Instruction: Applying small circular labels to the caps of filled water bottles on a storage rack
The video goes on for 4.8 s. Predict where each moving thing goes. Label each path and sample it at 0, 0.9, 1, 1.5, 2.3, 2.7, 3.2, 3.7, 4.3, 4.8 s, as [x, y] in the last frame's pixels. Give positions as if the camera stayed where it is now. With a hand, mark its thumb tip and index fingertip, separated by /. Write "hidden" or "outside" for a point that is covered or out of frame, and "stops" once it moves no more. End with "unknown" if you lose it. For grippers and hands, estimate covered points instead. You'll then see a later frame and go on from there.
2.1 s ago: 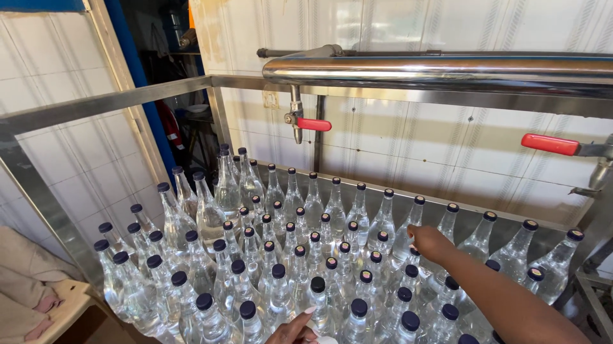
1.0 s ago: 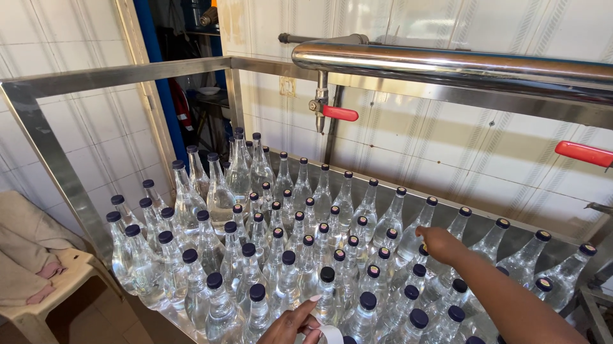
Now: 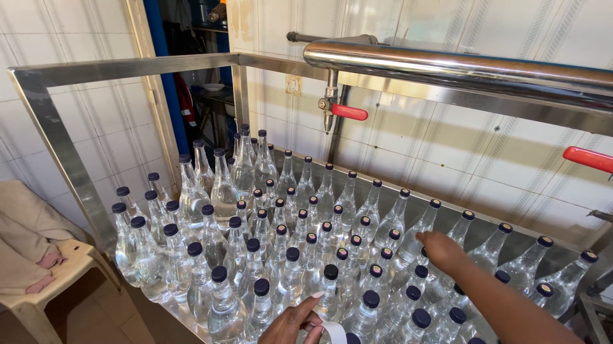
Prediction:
white label backing strip: [334, 331] [330, 333] [331, 333] [334, 334] [335, 334] [335, 334] [340, 331] [254, 306] outside outside
left hand: [318, 327]/[319, 293] [314, 326]/[311, 296] [313, 325]/[312, 297] [317, 326]/[318, 297] [315, 328]/[319, 300] [314, 328]/[320, 303] [325, 324]/[321, 298] [237, 298]/[237, 287] outside outside
right hand: [428, 246]/[419, 233] [437, 236]/[432, 239] [440, 237]/[437, 239] [432, 252]/[429, 252] [431, 256]/[424, 248] [434, 261]/[425, 246] [445, 265]/[424, 242] outside/[263, 305] outside outside

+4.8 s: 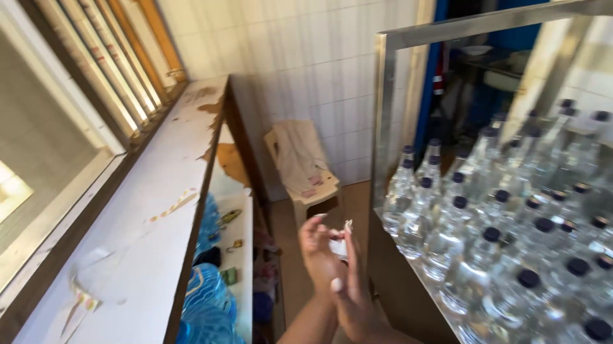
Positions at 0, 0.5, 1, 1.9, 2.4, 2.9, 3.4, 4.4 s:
white label backing strip: [338, 247] [313, 210] [256, 214] hidden hidden hidden hidden hidden
strip of round pink and yellow labels: [175, 204] [175, 204] [175, 204] [175, 204] [123, 228] [235, 239] [356, 242] outside
left hand: [324, 227]/[319, 218] [316, 218]/[300, 217] [239, 221]/[266, 234] [67, 292]/[24, 309] [6, 277]/[5, 279] [249, 239]/[243, 231] [345, 235]/[357, 252] outside
right hand: [338, 285]/[347, 233] [309, 167]/[316, 186] [266, 219]/[245, 209] [344, 270]/[352, 282] [256, 289]/[257, 294] [271, 223]/[232, 245] [351, 257]/[351, 256] unknown

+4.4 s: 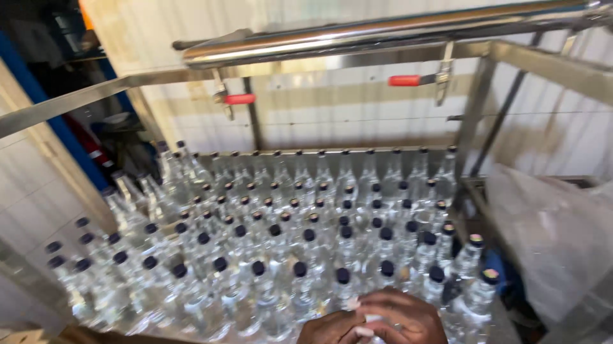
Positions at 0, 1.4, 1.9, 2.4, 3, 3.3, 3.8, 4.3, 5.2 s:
strip of round pink and yellow labels: [369, 330] [336, 261] [322, 250] [307, 259] [322, 252] [332, 251] [325, 242] [323, 247] [328, 250]
left hand: [365, 331]/[369, 317] [336, 243]/[347, 239] [327, 241]/[334, 234] [320, 247]/[325, 245] [329, 243]/[336, 242] [344, 242]/[348, 238] [337, 246]/[335, 238] [336, 248]/[335, 244] [342, 245]/[340, 239]
right hand: [364, 323]/[356, 305] [336, 236]/[327, 226] [349, 201]/[345, 201] [358, 234]/[339, 220] [339, 234]/[323, 216] [340, 239]/[323, 236] [341, 195]/[335, 197] [355, 216]/[341, 201] [337, 240]/[329, 233]

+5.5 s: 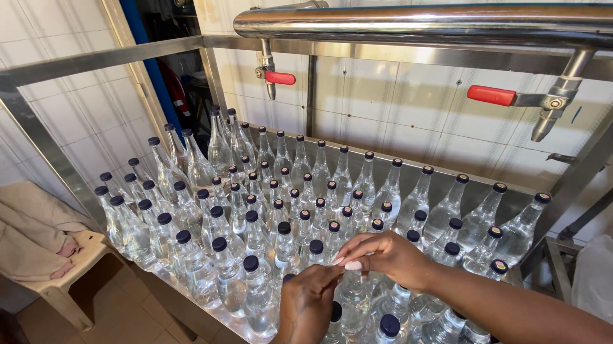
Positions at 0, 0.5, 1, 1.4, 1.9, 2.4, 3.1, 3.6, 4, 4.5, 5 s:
strip of round pink and yellow labels: [342, 268] [340, 257] [344, 257] [344, 258] [349, 257] [341, 259] [353, 261] [345, 257] [343, 257] [342, 265] [345, 267]
left hand: [341, 279]/[347, 270] [333, 277]/[339, 267] [338, 276]/[343, 269] [338, 277]/[341, 271] [346, 276]/[348, 274] [347, 265]/[351, 268] [352, 276]/[353, 272] [348, 271]/[350, 275] [346, 271]/[348, 277] [346, 270]/[350, 274] [348, 263]/[360, 261]
right hand: [352, 265]/[341, 264] [411, 230]/[404, 223] [430, 217]/[426, 214] [428, 228]/[418, 209] [443, 235]/[419, 209] [344, 273]/[334, 250] [393, 225]/[383, 228] [434, 249]/[413, 229] [434, 250]/[411, 225] [437, 254]/[419, 231] [343, 277]/[338, 248]

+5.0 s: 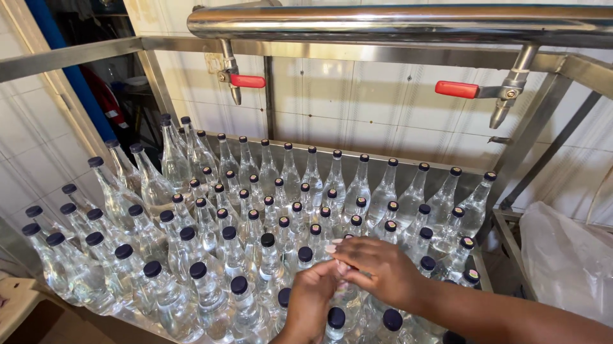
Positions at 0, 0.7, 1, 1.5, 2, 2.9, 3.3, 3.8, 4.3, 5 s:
strip of round pink and yellow labels: [342, 270] [344, 262] [343, 263] [339, 263] [331, 263] [355, 265] [359, 270] [361, 255] [349, 249] [354, 233]
left hand: [345, 266]/[355, 262] [344, 277]/[351, 269] [341, 277]/[345, 268] [338, 271]/[341, 270] [332, 265]/[334, 269] [365, 288]/[361, 262] [361, 286]/[374, 253] [365, 273]/[363, 256] [350, 262]/[356, 254] [350, 245]/[357, 239]
right hand: [341, 281]/[333, 253] [362, 258]/[348, 256] [393, 232]/[387, 232] [400, 263]/[383, 241] [414, 273]/[387, 247] [352, 269]/[347, 257] [372, 253]/[361, 252] [422, 197]/[418, 194] [428, 216]/[418, 201] [398, 201]/[391, 187]

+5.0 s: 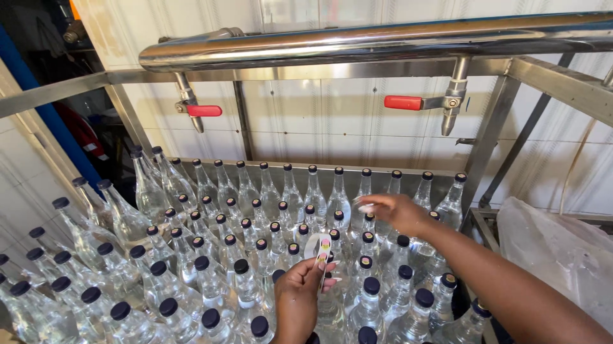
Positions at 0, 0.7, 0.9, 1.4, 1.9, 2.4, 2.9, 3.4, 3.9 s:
strip of round pink and yellow labels: [324, 251] [325, 257] [324, 256] [321, 258] [319, 258] [330, 273] [339, 271] [339, 272] [332, 269]
left hand: [320, 264]/[328, 258] [318, 266]/[326, 258] [317, 266]/[326, 259] [315, 268]/[325, 263] [317, 264]/[325, 268] [331, 283]/[342, 276] [333, 286]/[340, 277] [331, 286]/[342, 281] [328, 284]/[336, 272]
right hand: [368, 213]/[361, 199] [361, 217]/[355, 216] [397, 225]/[392, 218] [422, 260]/[399, 234] [407, 231]/[400, 214] [326, 276]/[317, 257] [368, 248]/[358, 249] [444, 287]/[406, 262] [441, 306]/[405, 264]

